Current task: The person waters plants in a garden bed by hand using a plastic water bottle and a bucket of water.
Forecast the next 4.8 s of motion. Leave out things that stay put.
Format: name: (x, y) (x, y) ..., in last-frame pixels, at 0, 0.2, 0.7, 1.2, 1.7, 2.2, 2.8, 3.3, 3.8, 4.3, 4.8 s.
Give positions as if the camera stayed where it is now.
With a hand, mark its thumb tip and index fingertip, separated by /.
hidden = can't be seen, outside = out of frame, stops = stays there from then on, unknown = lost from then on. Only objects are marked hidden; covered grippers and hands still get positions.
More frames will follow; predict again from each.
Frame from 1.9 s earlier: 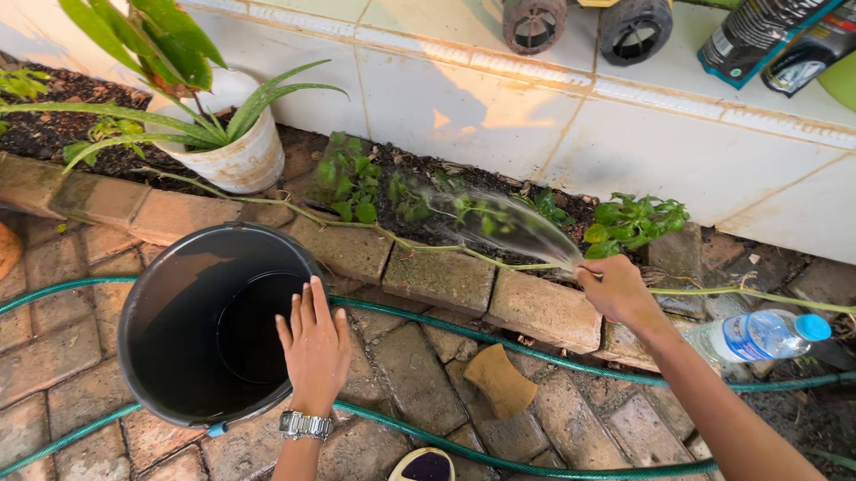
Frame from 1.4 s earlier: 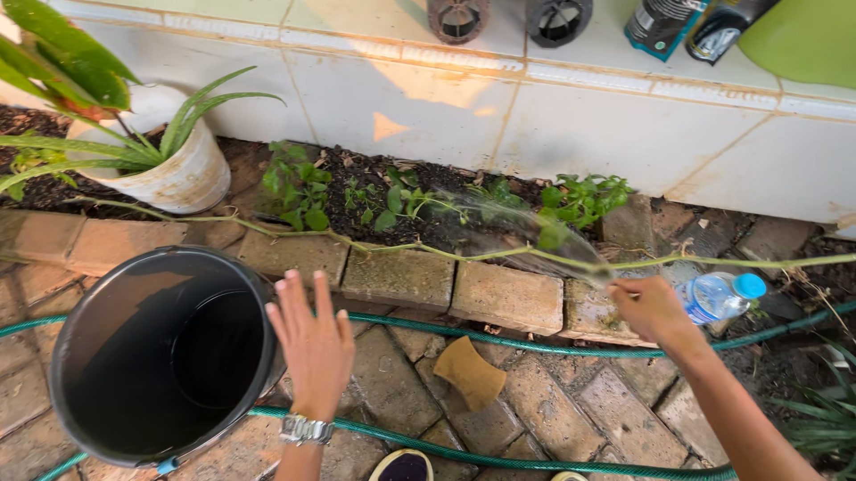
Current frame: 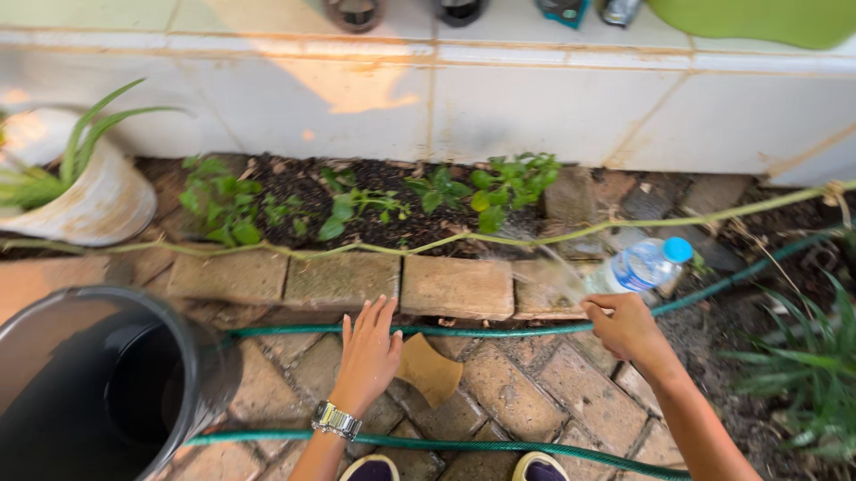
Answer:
black plastic bucket: (100, 387) (100, 387) (100, 387) (164, 389) (190, 398) (95, 421) stops
green garden hose: (568, 329) (533, 347) (250, 363) (164, 387) (204, 376) (199, 385) (204, 373) (201, 374) (183, 391) (178, 389) (174, 407)
left hand: (397, 333)/(391, 299) (375, 343)/(370, 312) (65, 447)/(24, 438) outside outside (187, 431)/(156, 446) (51, 463)/(39, 443) (96, 476)/(94, 469) (144, 437)/(146, 430) (143, 419)/(166, 429) (183, 411)/(192, 393)
right hand: (586, 308)/(579, 306) (527, 303)/(515, 298) (261, 368)/(261, 361) (160, 395)/(176, 344) (193, 388)/(213, 376) (191, 394)/(214, 388) (197, 383)/(217, 383) (192, 384)/(209, 385) (174, 401)/(183, 398) (161, 402)/(175, 388) (141, 393)/(148, 402)

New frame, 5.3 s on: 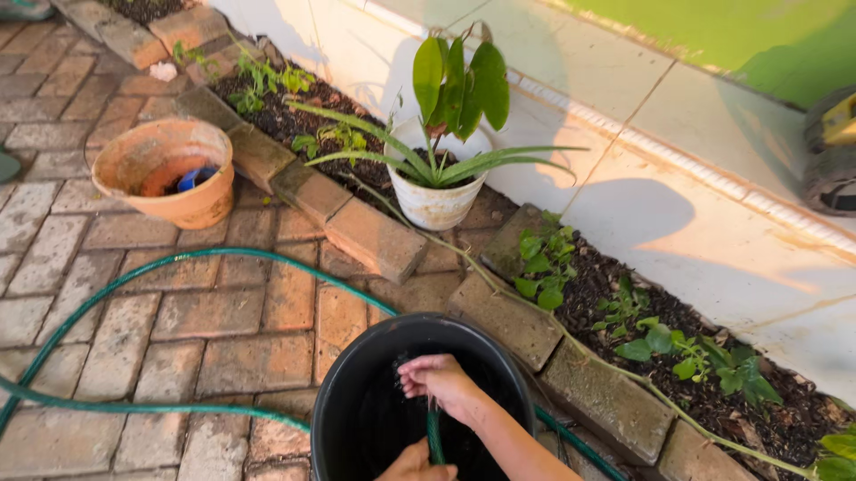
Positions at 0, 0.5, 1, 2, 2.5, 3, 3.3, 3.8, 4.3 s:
green garden hose: (435, 434) (424, 428) (423, 433) (421, 438) (419, 443) (424, 448) (423, 449) (434, 454) (431, 451)
left hand: (449, 469)/(447, 433) (441, 454)/(441, 434) (440, 457)/(438, 440) (411, 417)/(413, 415) (409, 415)/(405, 414) (410, 419)/(410, 428) (410, 421)/(404, 426) (422, 429)/(410, 426) (421, 424)/(414, 418)
right hand: (411, 374)/(401, 375) (451, 383)/(441, 370) (436, 417)/(429, 382) (439, 420)/(417, 379) (440, 430)/(407, 386) (437, 438)/(398, 399) (437, 434)/(407, 392) (452, 425)/(435, 386) (444, 423)/(444, 371)

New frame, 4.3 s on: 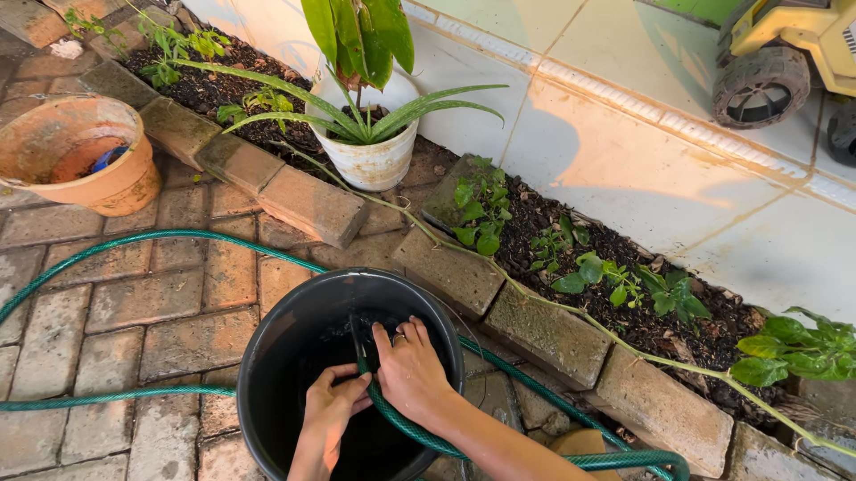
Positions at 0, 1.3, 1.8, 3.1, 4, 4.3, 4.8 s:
green garden hose: (379, 398) (360, 382) (367, 379) (380, 394) stops
right hand: (383, 370)/(379, 320) (386, 366)/(397, 300) (393, 350)/(396, 302) (392, 360)/(390, 328) (396, 374)/(390, 340) (395, 377)/(389, 342) (399, 386)/(389, 357)

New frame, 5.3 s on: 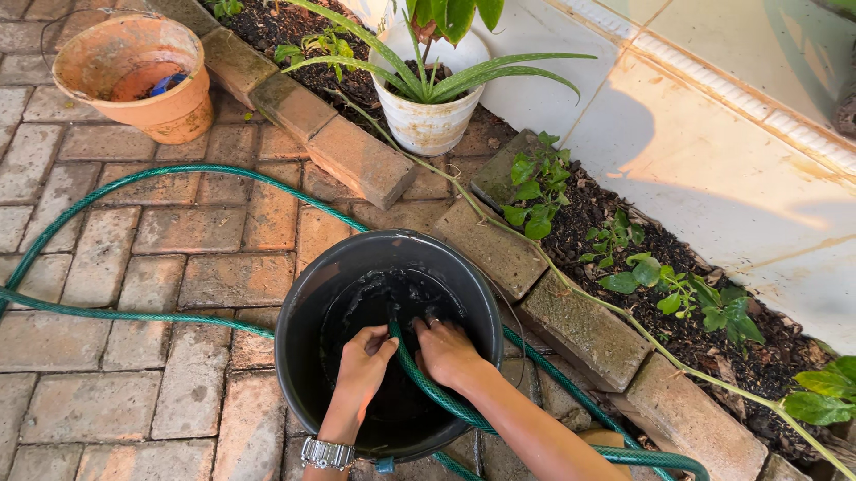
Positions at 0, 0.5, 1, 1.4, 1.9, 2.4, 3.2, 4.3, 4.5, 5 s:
green garden hose: (405, 357) (405, 356) (405, 357) (405, 358) (406, 358) (406, 357) (408, 355) (410, 353) (415, 352) (452, 360)
left hand: (396, 340)/(393, 328) (396, 340)/(392, 327) (397, 340)/(393, 326) (399, 341)/(393, 328) (399, 340)/(395, 328) (397, 340)/(396, 328) (392, 340)/(399, 331) (379, 337)/(377, 325) (380, 318)/(374, 326) (439, 352)/(454, 365)
right hand: (423, 355)/(419, 317) (419, 347)/(419, 295) (419, 348)/(419, 295) (423, 350)/(421, 302) (423, 350)/(421, 307) (421, 346)/(420, 311) (395, 341)/(398, 335) (402, 373)/(413, 331) (408, 371)/(416, 333) (454, 366)/(461, 320)

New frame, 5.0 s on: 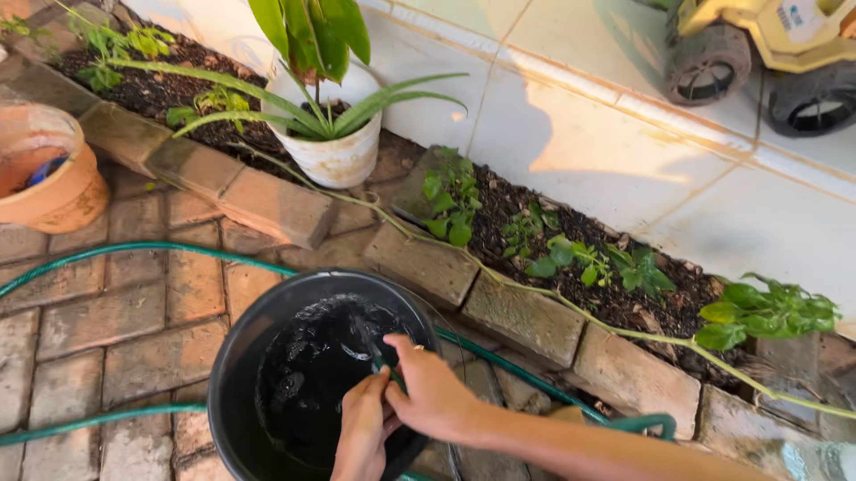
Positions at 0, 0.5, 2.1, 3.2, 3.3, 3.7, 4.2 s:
green garden hose: (393, 377) (382, 383) (479, 382) (378, 380) (376, 375) (379, 371) (375, 367)
left hand: (382, 373)/(400, 381) (374, 378)/(395, 391) (385, 347)/(404, 345) (378, 363)/(390, 361) (375, 366)/(385, 362) (378, 377)/(379, 377) (376, 371)/(379, 371)
right hand: (393, 382)/(391, 337) (387, 401)/(371, 358) outside (376, 413)/(357, 362) (382, 402)/(363, 368) (371, 383)/(360, 382) (379, 366)/(368, 360)

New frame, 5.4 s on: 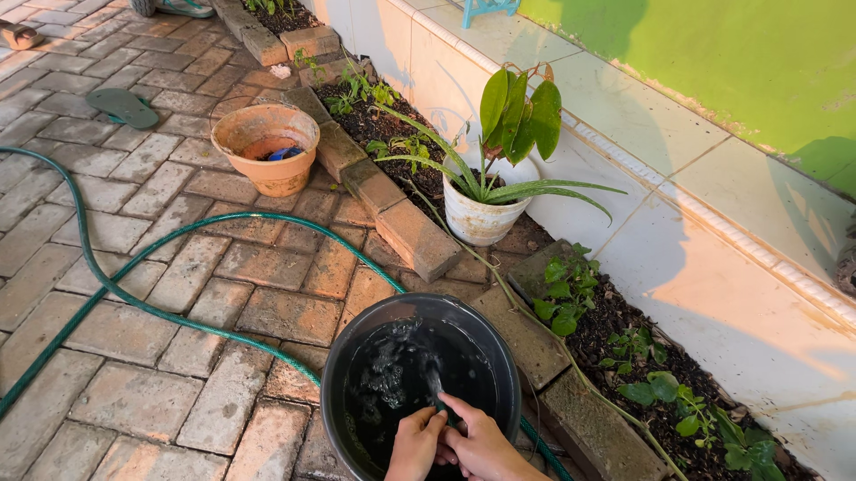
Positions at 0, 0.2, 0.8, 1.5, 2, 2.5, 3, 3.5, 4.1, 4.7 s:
green garden hose: (444, 409) (445, 410) (445, 409) (448, 409) (448, 408) (449, 405) (448, 406) (450, 402) (444, 402) (468, 420)
left hand: (442, 412)/(452, 420) (444, 413)/(452, 424) (442, 408)/(450, 427) (443, 409)/(456, 420) (444, 408)/(454, 415) (446, 407)/(450, 403) (446, 408)/(446, 402) (449, 406)/(443, 402) (440, 403)/(439, 399) (422, 402)/(419, 395)
right hand: (448, 433)/(444, 395) (448, 434)/(446, 397) (445, 429)/(446, 389) (447, 425)/(451, 388) (448, 428)/(449, 391) (445, 420)/(447, 384) (450, 423)/(454, 391) (447, 405)/(441, 378) (451, 422)/(449, 388) (469, 441)/(464, 411)

